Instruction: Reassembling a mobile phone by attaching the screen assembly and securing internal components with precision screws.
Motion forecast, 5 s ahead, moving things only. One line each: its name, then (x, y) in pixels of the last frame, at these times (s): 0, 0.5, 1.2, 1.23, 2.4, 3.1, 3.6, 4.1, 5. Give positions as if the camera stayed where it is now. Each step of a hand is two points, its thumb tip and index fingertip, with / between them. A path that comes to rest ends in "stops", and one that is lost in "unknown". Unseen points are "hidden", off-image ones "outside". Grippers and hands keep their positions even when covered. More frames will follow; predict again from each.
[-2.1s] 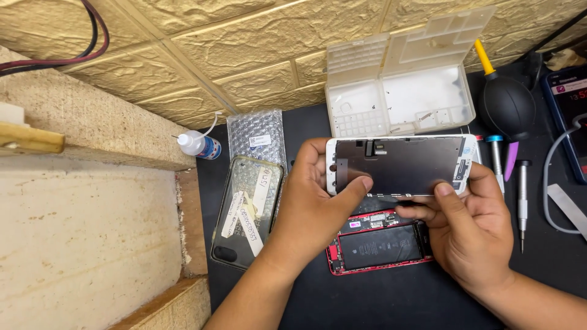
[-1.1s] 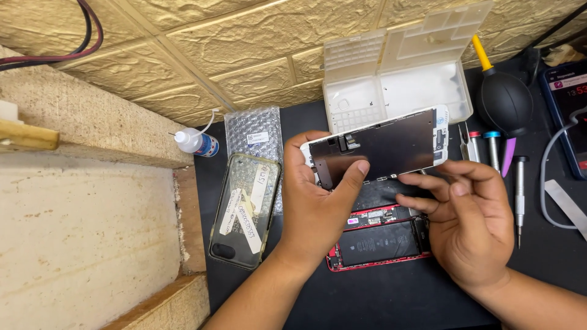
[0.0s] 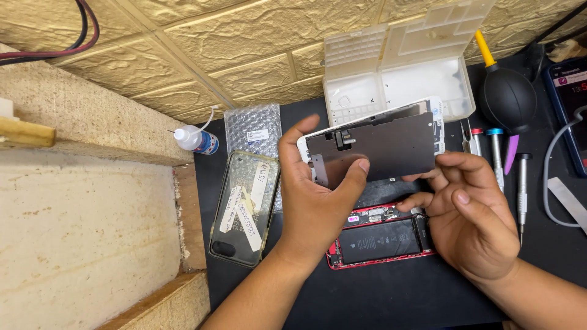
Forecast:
white phone screen assembly: (371, 142) (377, 158) (395, 191) (394, 191) (392, 187) (397, 173) (401, 174) (399, 172) (399, 170)
thin metal shield plate: (371, 151) (375, 169) (392, 192) (391, 192) (388, 188) (393, 175) (387, 178) (389, 191) (289, 170)
left hand: (362, 165)/(320, 124) (364, 159)/(331, 136) (350, 159)/(348, 156) (347, 159)/(348, 154) (343, 167)/(358, 139) (360, 160)/(345, 130) (345, 152)/(337, 142) (333, 154)/(333, 123) (274, 130)/(270, 112)
right hand: (458, 195)/(441, 160) (454, 193)/(442, 191) (466, 191)/(440, 162) (464, 188)/(438, 161) (450, 176)/(436, 157) (458, 169)/(447, 152) stops

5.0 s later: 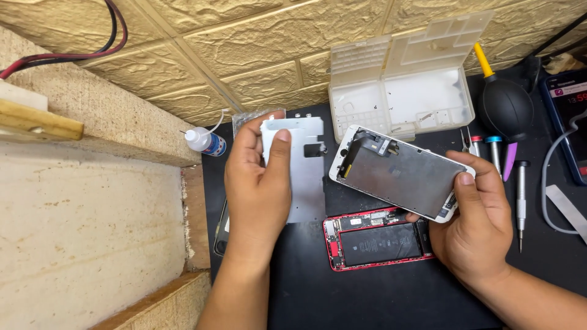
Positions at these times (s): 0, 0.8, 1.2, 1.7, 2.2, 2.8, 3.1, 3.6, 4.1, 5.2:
white phone screen assembly: (402, 174) (400, 177) (400, 179) (394, 189) (394, 190) (394, 191) (394, 190) (393, 192) (395, 193) (377, 179)
thin metal shield plate: (297, 170) (269, 158) (265, 176) stops
left hand: (283, 132)/(279, 116) (288, 159)/(235, 136) (292, 160)/(251, 122) (367, 175)/(367, 167) (372, 179)/(373, 158) (370, 178)/(357, 181) (372, 177)/(371, 174) (349, 185)/(377, 154) (359, 173)/(370, 149) (351, 153)/(347, 128)
right hand: (463, 175)/(451, 156) (463, 176)/(449, 158) (462, 175)/(447, 158) (451, 180)/(434, 164) (452, 178)/(433, 164) (450, 180)/(432, 165) (452, 179)/(432, 164) (452, 179)/(434, 166) (455, 179)/(435, 165) (421, 207)/(418, 180)

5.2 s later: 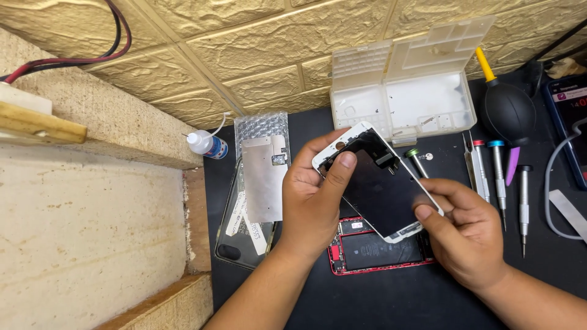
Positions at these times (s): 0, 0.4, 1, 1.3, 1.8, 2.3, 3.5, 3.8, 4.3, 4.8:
white phone screen assembly: (378, 182) (377, 186) (392, 214) (396, 216) (395, 232) (395, 234) (411, 217) (413, 190) (454, 183) (457, 208)
left hand: (352, 157)/(347, 131) (343, 161)/(355, 143) (378, 175)/(390, 149) (388, 183)/(395, 151) (400, 197)/(413, 172) (392, 183)/(402, 174) (386, 182)/(391, 159) (351, 160)/(345, 131) (369, 182)/(375, 142) (337, 160)/(334, 137)
right hand: (422, 212)/(419, 184) (416, 219)/(419, 199) (433, 232)/(413, 207) (431, 205)/(418, 205) (425, 203)/(402, 196) (423, 204)/(399, 192) (458, 190)/(428, 187) (558, 209)/(439, 168) (426, 230)/(503, 164) (432, 235)/(502, 162)

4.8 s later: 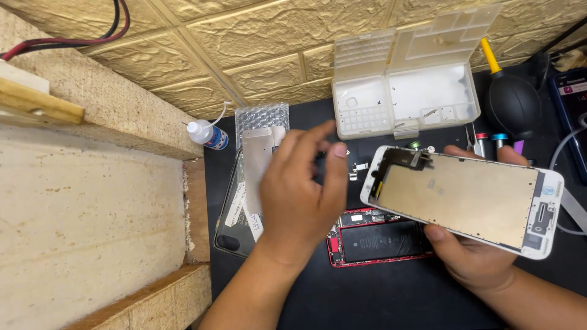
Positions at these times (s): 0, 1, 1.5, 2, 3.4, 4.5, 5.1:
white phone screen assembly: (459, 199) (479, 190) (488, 184) (502, 171) (485, 175) (481, 175) (466, 166)
thin metal shield plate: (260, 166) (290, 154) (371, 192) (434, 183) (463, 188) (467, 187) (456, 170)
left hand: (337, 149)/(335, 126) (318, 146)/(238, 94) (316, 135)/(311, 139) (367, 192)/(392, 143) (442, 246)/(410, 151) (444, 249)/(417, 161) (439, 235)/(403, 154)
right hand: (432, 226)/(505, 152) (512, 209)/(454, 146) (515, 206)/(457, 145) (509, 202)/(505, 155) (514, 208)/(494, 167) (509, 208)/(488, 160) (494, 203)/(502, 141)

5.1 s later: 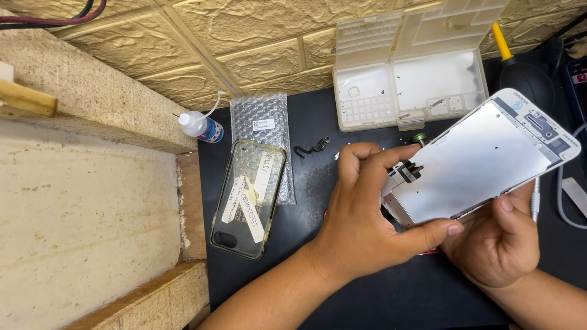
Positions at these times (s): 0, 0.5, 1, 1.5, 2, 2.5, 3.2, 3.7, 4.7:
white phone screen assembly: (477, 160) (453, 150) (432, 196) (418, 200) (408, 194) (408, 195) (411, 193) (422, 179) (423, 181)
thin metal shield plate: (468, 165) (444, 164) (430, 197) (414, 202) (402, 197) (402, 199) (405, 199) (418, 182) (419, 184)
left hand: (449, 235)/(411, 147) (417, 211)/(406, 139) (384, 228)/(411, 172) (374, 227)/(396, 181) (380, 199)/(397, 170) (382, 203)/(398, 173) (386, 192)/(398, 174) (383, 170)/(392, 155) (385, 172)/(389, 163)
right hand: (505, 199)/(514, 133) (487, 201)/(491, 153) (412, 209)/(438, 176) (396, 191)/(404, 179) (408, 179)/(406, 178) (414, 179)/(410, 180) (416, 182)/(419, 189) (434, 185)/(526, 154) (439, 185)/(490, 172)

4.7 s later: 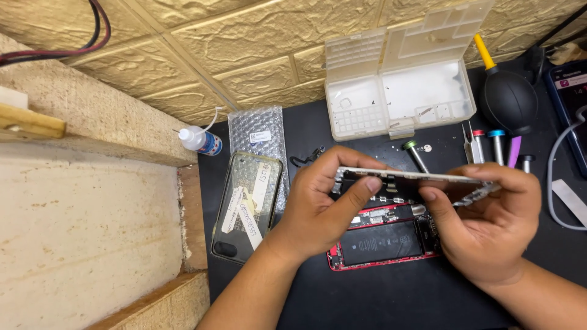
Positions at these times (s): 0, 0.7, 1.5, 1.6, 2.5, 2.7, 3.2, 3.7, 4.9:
white phone screen assembly: (413, 187) (352, 126) (347, 123) stops
thin metal shield plate: (409, 190) (352, 129) (347, 127) stops
blue-capped precision screwdriver: (499, 153) (499, 153) (499, 153) (493, 173) (456, 149) (424, 159) (445, 150) (443, 143) (470, 155)
green-capped precision screwdriver: (418, 160) (418, 160) (418, 160) (418, 160) (418, 160) (418, 160) (448, 172) (446, 135) (446, 135)
left hand: (374, 180)/(378, 170) (309, 149)/(301, 137) (305, 148)/(297, 136) (304, 148)/(296, 135) (307, 149)/(298, 137) (308, 151)/(299, 139) (308, 150)/(299, 138) (313, 153)/(306, 141) (310, 152)/(300, 142)
right hand: (430, 191)/(477, 177) (484, 162)/(502, 176) (498, 152)/(499, 154) (502, 154)/(512, 154) (483, 154)/(497, 147) (442, 165)/(461, 155) (463, 154)/(484, 145) (447, 153)/(454, 145) (472, 169)/(488, 160)

